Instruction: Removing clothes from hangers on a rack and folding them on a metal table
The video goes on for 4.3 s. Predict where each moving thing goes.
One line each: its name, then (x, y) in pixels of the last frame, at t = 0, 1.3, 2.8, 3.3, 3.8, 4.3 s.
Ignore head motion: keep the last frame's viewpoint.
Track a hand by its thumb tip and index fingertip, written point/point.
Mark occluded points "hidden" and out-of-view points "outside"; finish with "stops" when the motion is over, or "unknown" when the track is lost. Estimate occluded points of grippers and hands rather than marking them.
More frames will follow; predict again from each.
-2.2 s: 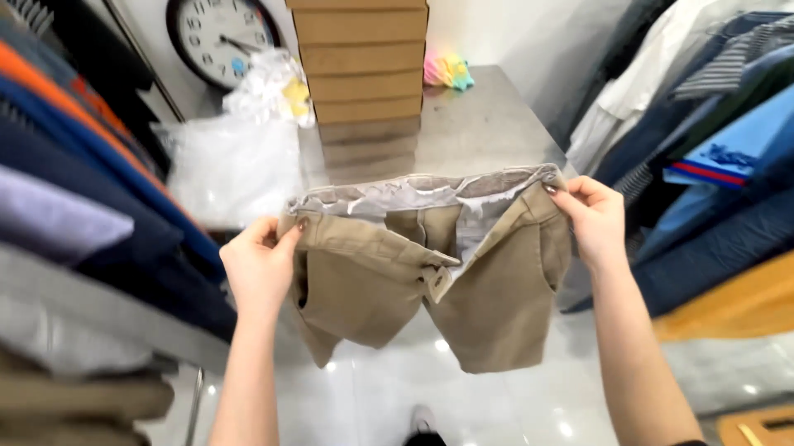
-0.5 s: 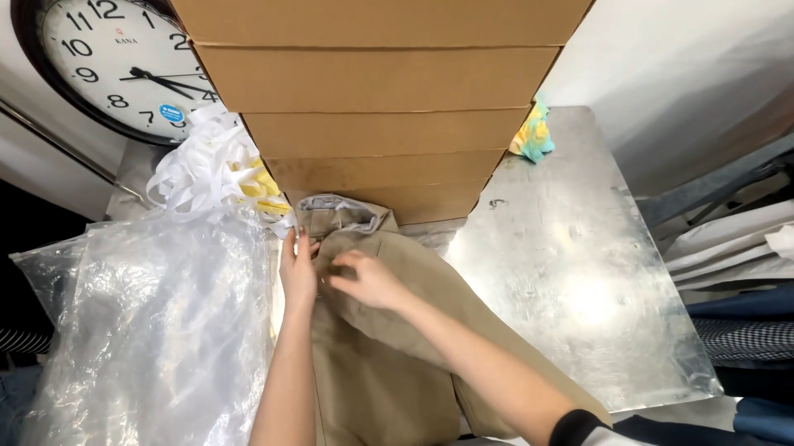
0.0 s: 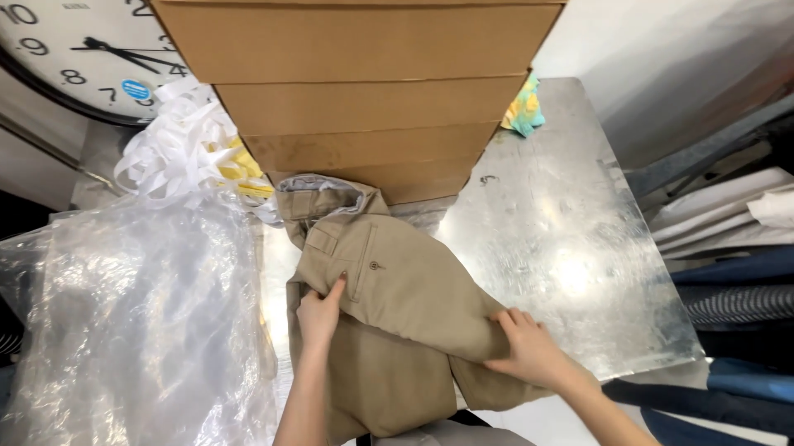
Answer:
khaki shorts: (391, 310) (355, 323) (390, 303) (404, 296) (419, 292) (429, 290)
left hand: (344, 275)/(337, 295) (312, 283)/(290, 292) (363, 295)/(315, 294) (374, 272)/(368, 275) (361, 282)/(315, 271) (411, 247)/(368, 241)
right hand: (484, 366)/(491, 326) (346, 272)/(369, 255) (431, 295)/(467, 261) (433, 298)/(443, 261) (482, 267)/(519, 244) (455, 261)/(481, 260)

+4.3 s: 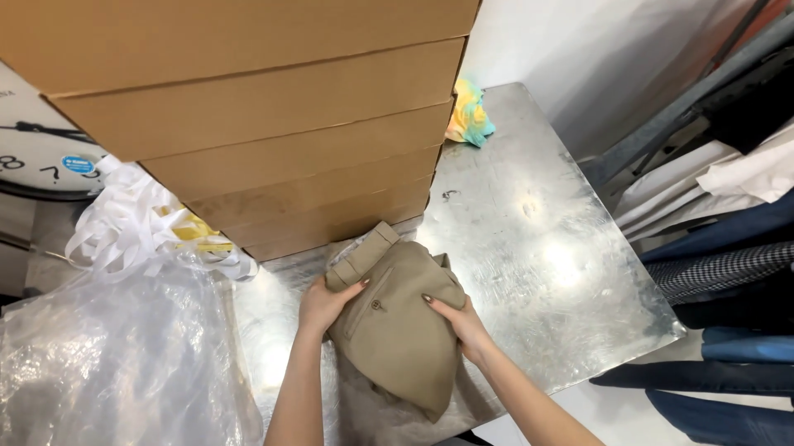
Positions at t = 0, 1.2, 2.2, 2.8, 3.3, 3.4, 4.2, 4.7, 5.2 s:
khaki shorts: (397, 322) (414, 303) (420, 302) (435, 314) (435, 308) (441, 309) (507, 208) (498, 176) (499, 166)
left hand: (372, 282)/(332, 281) (366, 280)/(350, 290) (364, 320)/(336, 343) (400, 320)/(392, 325) (403, 301)/(370, 296) (412, 300)/(388, 300) (491, 223)/(472, 229) (477, 173)/(454, 180) (511, 201)/(496, 173)
right hand: (415, 291)/(446, 282) (441, 324)/(470, 301) (451, 247)/(471, 228) (449, 265)/(444, 274) (466, 341)/(498, 323) (470, 339)/(495, 320) (561, 196)/(582, 190) (547, 166)/(571, 163) (522, 191)/(539, 163)

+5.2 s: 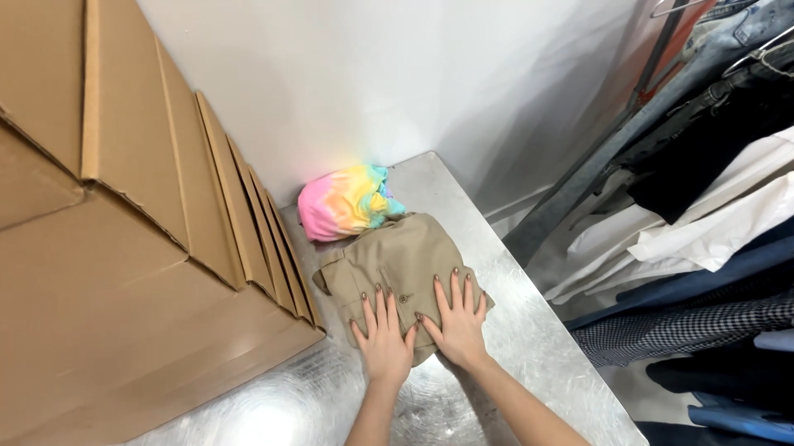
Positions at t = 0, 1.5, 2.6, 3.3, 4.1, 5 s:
left hand: (415, 326)/(390, 295) outside unknown
right hand: (421, 317)/(436, 278) outside unknown

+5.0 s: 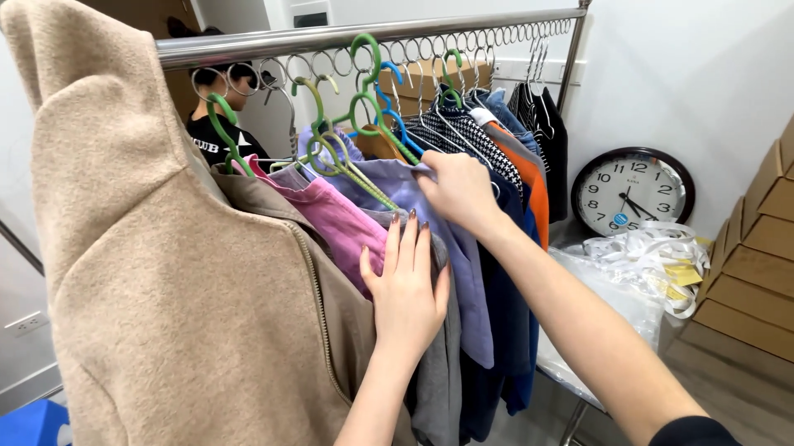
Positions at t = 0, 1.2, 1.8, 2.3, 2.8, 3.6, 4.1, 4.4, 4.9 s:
lavender shorts: (453, 248) outside outside outside outside outside outside (541, 444) (531, 412)
green plastic hanger: (370, 130) (686, 372) (676, 420) (754, 430) (756, 419) (775, 376) (670, 322) (649, 303) (496, 225)
left hand: (449, 264)/(428, 230) (582, 364)/(548, 369) (580, 406)/(559, 404) (559, 389)/(536, 400) (557, 388)/(531, 404) (546, 400)/(516, 414) (559, 401)/(529, 412) (533, 396)/(503, 407) (532, 385)/(500, 395)
right hand: (417, 177)/(425, 174) outside (689, 407)/(686, 436) (773, 408)/(737, 420) (769, 389)/(750, 415) outside/(783, 393) (719, 276)/(704, 320) (687, 259)/(690, 316) (528, 185)/(540, 207)

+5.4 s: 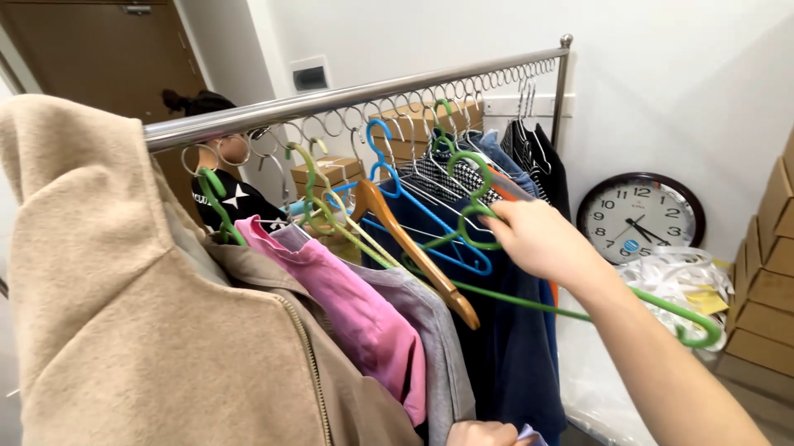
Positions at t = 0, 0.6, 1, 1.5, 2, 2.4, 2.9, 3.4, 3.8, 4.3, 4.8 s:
lavender shorts: (530, 436) outside outside (533, 437) (518, 431) outside outside outside outside hidden hidden
green plastic hanger: (484, 254) (529, 348) (489, 289) (380, 196) (363, 214) (375, 232) (375, 232) (375, 232) hidden hidden hidden
left hand: (532, 431)/(498, 443) outside outside (534, 431)/(506, 439) (511, 424)/(493, 434) (507, 416)/(493, 430) (552, 445)/outside outside outside outside unknown
right hand: (487, 223)/(499, 235) (530, 315)/(525, 319) (485, 249)/(503, 269) (370, 168)/(384, 179) (353, 192)/(360, 194) (532, 313)/(519, 291) outside outside outside unknown

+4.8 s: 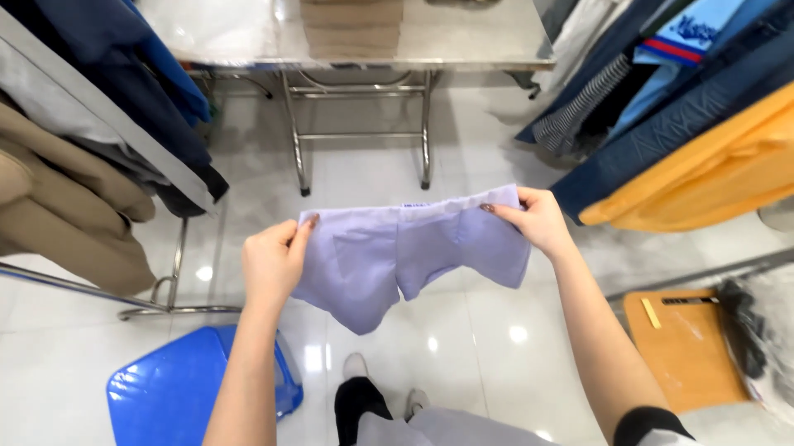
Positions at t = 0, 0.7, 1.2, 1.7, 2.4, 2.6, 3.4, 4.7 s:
lavender shorts: (399, 254) (435, 202) (444, 34) outside outside outside outside outside
left hand: (309, 224)/(292, 254) (347, 156)/(328, 184) outside/(348, 13) outside outside outside outside outside
right hand: (487, 212)/(492, 202) (517, 159)/(520, 154) outside outside outside outside outside outside

